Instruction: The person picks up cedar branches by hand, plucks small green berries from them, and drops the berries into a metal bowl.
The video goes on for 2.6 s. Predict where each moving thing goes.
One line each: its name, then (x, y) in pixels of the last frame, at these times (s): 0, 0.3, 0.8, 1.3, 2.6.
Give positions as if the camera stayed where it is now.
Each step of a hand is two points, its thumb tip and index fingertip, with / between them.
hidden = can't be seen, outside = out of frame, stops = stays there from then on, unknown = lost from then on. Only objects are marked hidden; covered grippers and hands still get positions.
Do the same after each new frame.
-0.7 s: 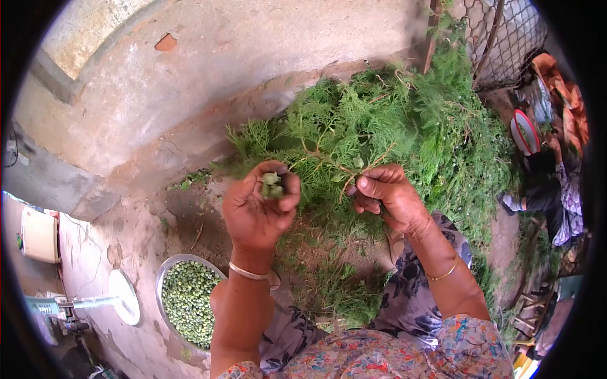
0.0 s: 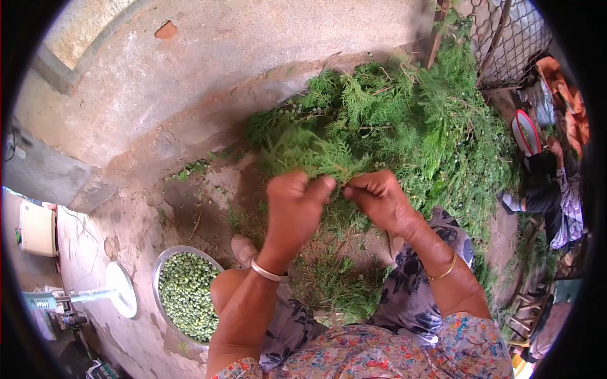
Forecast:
green cedar branch: (313, 159) (335, 149) (322, 158) (326, 160) (353, 176)
left hand: (323, 181)/(320, 180) (303, 177)/(304, 171) (338, 188)/(334, 188) (340, 192)/(333, 183) (155, 222)/(157, 228)
right hand: (349, 192)/(350, 197) (359, 177)/(353, 186) (354, 186)/(351, 195) (354, 190)/(350, 198) (371, 204)/(365, 202)

